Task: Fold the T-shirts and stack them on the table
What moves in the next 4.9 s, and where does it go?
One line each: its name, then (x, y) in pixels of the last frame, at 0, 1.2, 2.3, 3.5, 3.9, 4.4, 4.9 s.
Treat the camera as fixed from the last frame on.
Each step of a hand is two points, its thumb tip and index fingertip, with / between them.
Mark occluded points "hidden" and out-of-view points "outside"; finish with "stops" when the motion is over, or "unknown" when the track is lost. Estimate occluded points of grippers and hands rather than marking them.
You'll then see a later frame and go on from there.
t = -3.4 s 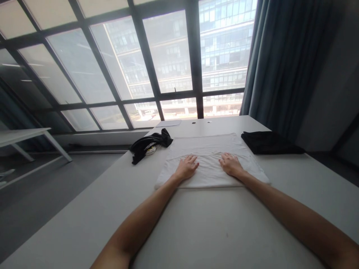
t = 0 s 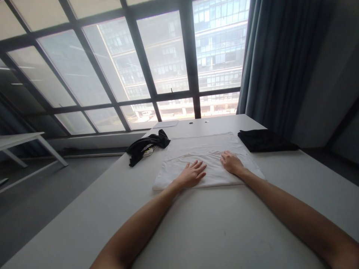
white T-shirt: (205, 158) (205, 160) (206, 160) (210, 177) (209, 170) (209, 161) (208, 166)
left hand: (204, 172)/(206, 164) (169, 177)/(172, 169) (156, 191)/(161, 191) (132, 211)/(142, 208) (130, 179)/(131, 163) (167, 149)/(166, 147) (172, 154)/(169, 153)
right hand: (222, 158)/(221, 155) (239, 164)/(235, 158) (263, 179)/(257, 179) unknown

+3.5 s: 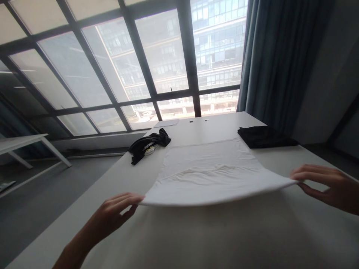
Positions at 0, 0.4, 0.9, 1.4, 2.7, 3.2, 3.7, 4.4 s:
white T-shirt: (210, 172) (208, 165) (209, 157) (208, 162) (207, 163) (206, 163) (206, 162) (209, 162)
left hand: (135, 204)/(145, 201) (133, 174)/(133, 159) (168, 146)/(167, 145) (173, 151)/(169, 151) (172, 153)/(169, 153) (174, 152)/(172, 151) (193, 150)/(194, 149) (178, 149)/(180, 150)

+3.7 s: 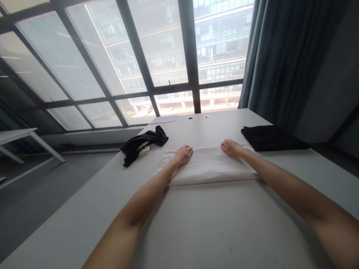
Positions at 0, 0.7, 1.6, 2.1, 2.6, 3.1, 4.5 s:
left hand: (193, 151)/(194, 150) (177, 150)/(178, 151) (166, 150)/(164, 152) (177, 150)/(176, 145) (208, 158)/(207, 151) (197, 150)/(197, 147) (211, 152)/(211, 147)
right hand: (221, 147)/(221, 149) (237, 144)/(238, 147) (240, 141)/(240, 143) (230, 142)/(230, 141) (214, 151)/(214, 146) (236, 142)/(234, 141) (218, 147)/(218, 144)

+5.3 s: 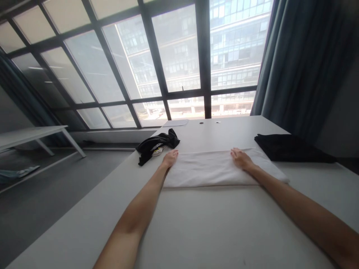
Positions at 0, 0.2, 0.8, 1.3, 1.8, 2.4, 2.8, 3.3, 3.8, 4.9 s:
right hand: (233, 152)/(231, 150) (243, 149)/(241, 147) (244, 150)/(243, 149) (218, 165)/(216, 159) (228, 161)/(226, 153) (242, 161)/(242, 155) stops

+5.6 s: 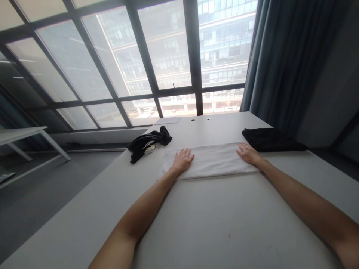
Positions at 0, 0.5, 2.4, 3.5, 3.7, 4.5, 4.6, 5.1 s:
white T-shirt: (212, 161) (212, 161) hidden (210, 161) (212, 159) (202, 160) stops
left hand: (193, 155)/(190, 149) (208, 148)/(205, 142) (232, 160)/(230, 154) (228, 154)/(230, 153) (229, 153)/(234, 151) unknown

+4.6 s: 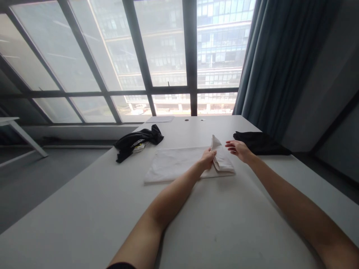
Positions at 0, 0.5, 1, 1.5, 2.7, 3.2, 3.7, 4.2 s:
white T-shirt: (191, 162) (192, 162) (177, 160) (173, 160) (171, 163) (178, 165) stops
left hand: (219, 149)/(218, 148) (203, 136)/(203, 134) (176, 137)/(177, 133) (160, 149)/(162, 145) (156, 155)/(155, 148) (176, 163)/(177, 157) (176, 164)/(177, 157) (177, 154)/(177, 148)
right hand: (229, 144)/(225, 143) (223, 143)/(217, 143) (198, 173)/(199, 153) (199, 176)/(194, 160) (195, 179)/(185, 171) (194, 162)/(189, 155) (182, 156)/(183, 150) (182, 153)/(189, 147)

